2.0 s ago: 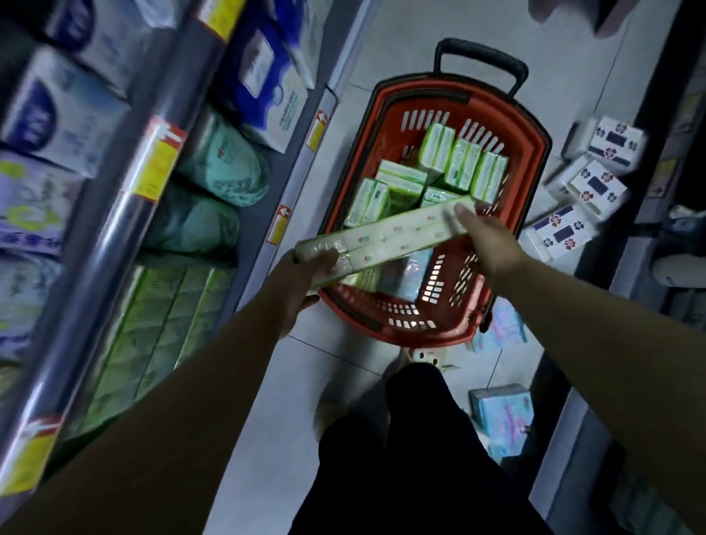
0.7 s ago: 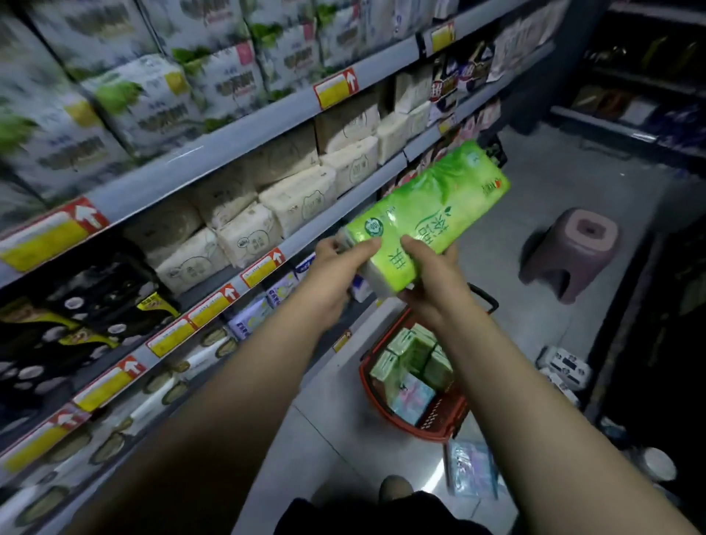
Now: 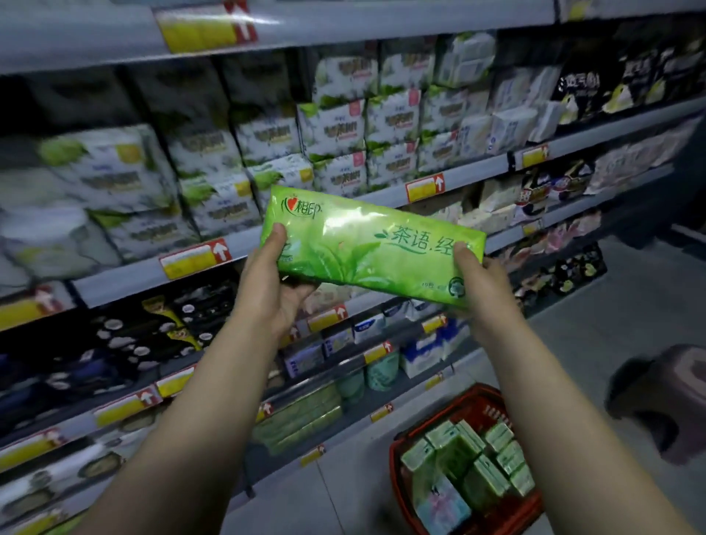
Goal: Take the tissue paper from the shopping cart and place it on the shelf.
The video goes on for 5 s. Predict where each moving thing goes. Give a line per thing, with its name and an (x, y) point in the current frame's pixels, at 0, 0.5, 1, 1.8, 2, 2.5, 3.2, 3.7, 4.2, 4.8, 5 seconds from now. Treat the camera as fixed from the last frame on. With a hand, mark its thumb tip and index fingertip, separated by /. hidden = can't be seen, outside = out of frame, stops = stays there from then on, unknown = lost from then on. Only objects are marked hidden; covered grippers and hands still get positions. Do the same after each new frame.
green tissue multipack: (373, 246) (164, 62) outside outside outside outside outside stops
left hand: (283, 228)/(294, 230) outside outside outside outside outside outside (450, 205)/(448, 152) (492, 309)/(498, 274) (471, 425)/(478, 395) (465, 455)/(479, 434)
right hand: (454, 243)/(462, 250) (291, 43)/(296, 43) outside outside outside outside outside (477, 200)/(501, 144) (512, 322)/(540, 296) (478, 434)/(500, 419) (472, 461)/(493, 441)

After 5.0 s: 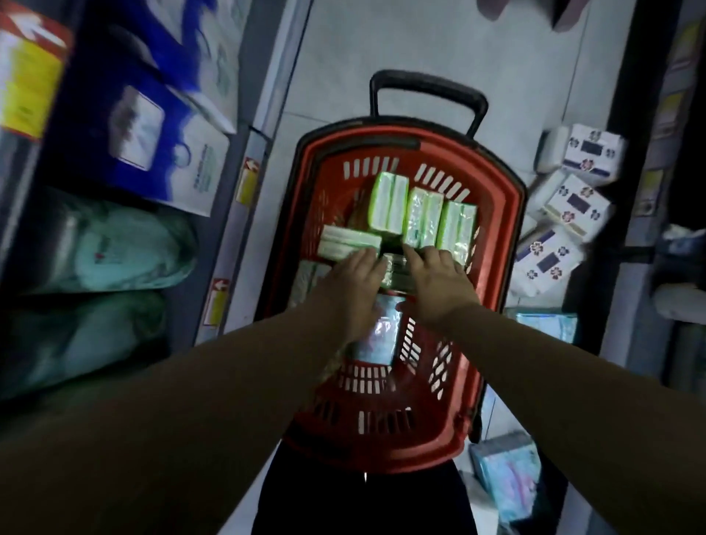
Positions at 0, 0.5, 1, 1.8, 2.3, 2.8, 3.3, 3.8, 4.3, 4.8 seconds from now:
green tissue multipack: (396, 272) (402, 257) (424, 258) hidden hidden hidden hidden hidden hidden hidden
left hand: (381, 305)/(381, 249) (376, 316)/(382, 257) (344, 260)/(325, 271) unknown
right hand: (395, 303)/(407, 240) (398, 275)/(417, 243) (514, 218)/(511, 224) outside/(541, 411) unknown

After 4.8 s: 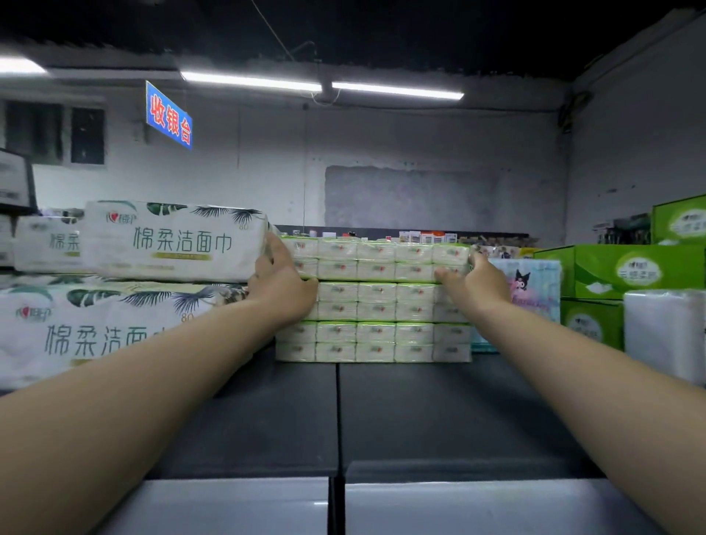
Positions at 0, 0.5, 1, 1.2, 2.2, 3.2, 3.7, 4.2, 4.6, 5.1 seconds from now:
left hand: (313, 277)/(269, 230) (324, 293)/(290, 245) outside/(449, 363) outside unknown
right hand: (438, 264)/(469, 251) (430, 259)/(475, 240) (527, 516)/(567, 375) outside unknown

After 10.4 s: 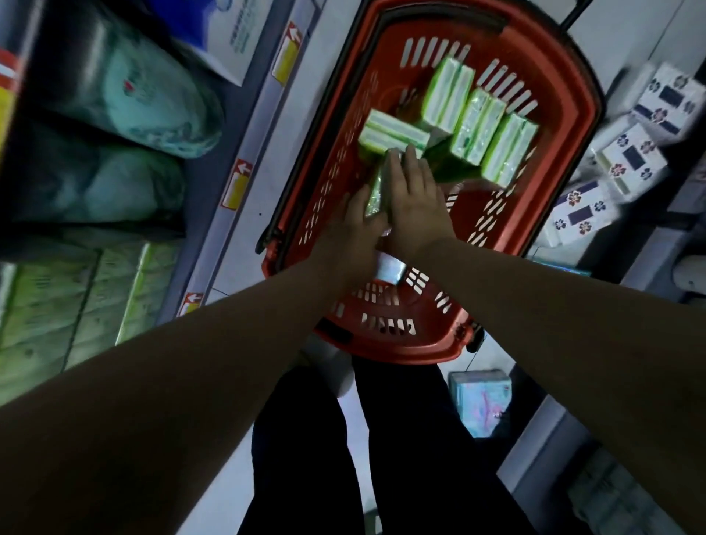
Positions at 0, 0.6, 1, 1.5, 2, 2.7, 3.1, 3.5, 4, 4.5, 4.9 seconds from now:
green tissue multipack: (378, 193) (395, 203) (423, 231) (372, 374) hidden hidden hidden hidden hidden hidden hidden
left hand: (395, 235)/(394, 205) (368, 222)/(316, 172) (312, 198)/(298, 226) (145, 431)/(166, 356) unknown
right hand: (379, 232)/(395, 150) (400, 181)/(429, 161) (517, 216)/(508, 214) (609, 468)/(625, 462) unknown

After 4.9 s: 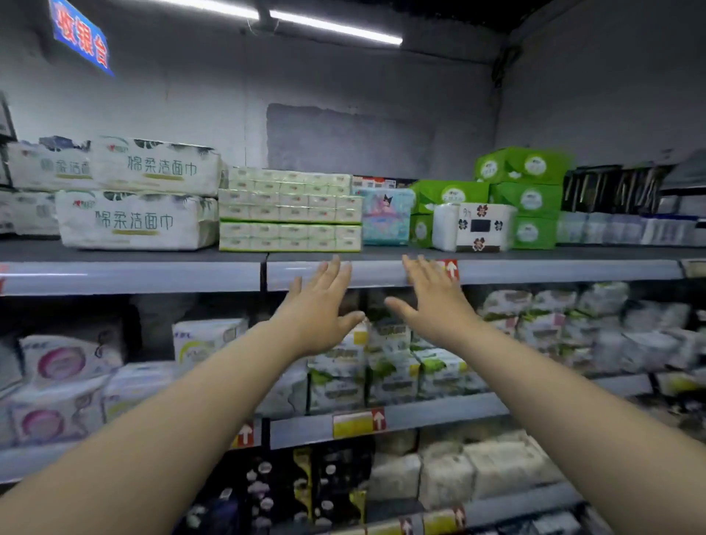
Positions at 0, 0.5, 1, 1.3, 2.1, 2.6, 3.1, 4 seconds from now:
left hand: (362, 309)/(346, 258) (546, 490)/(519, 414) outside outside outside outside outside outside
right hand: (384, 294)/(405, 250) (581, 492)/(596, 435) outside outside outside outside outside outside

